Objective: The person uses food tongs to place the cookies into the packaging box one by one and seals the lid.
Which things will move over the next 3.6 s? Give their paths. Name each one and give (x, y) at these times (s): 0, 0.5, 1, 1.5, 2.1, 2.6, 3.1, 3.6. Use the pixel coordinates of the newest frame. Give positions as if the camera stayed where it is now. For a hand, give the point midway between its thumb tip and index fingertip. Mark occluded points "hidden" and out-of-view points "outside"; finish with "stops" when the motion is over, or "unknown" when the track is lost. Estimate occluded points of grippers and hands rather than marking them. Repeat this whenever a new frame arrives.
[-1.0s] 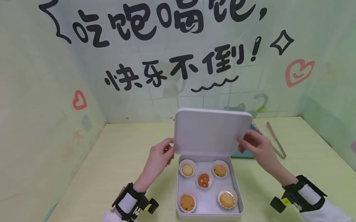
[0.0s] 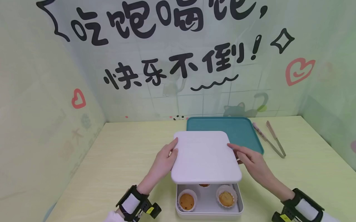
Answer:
white square box lid: (205, 157) (207, 168) (207, 177) (207, 180) stops
left hand: (175, 142) (179, 153) (181, 161) (181, 164) stops
right hand: (227, 147) (224, 154) (224, 162) (225, 166) (225, 168) stops

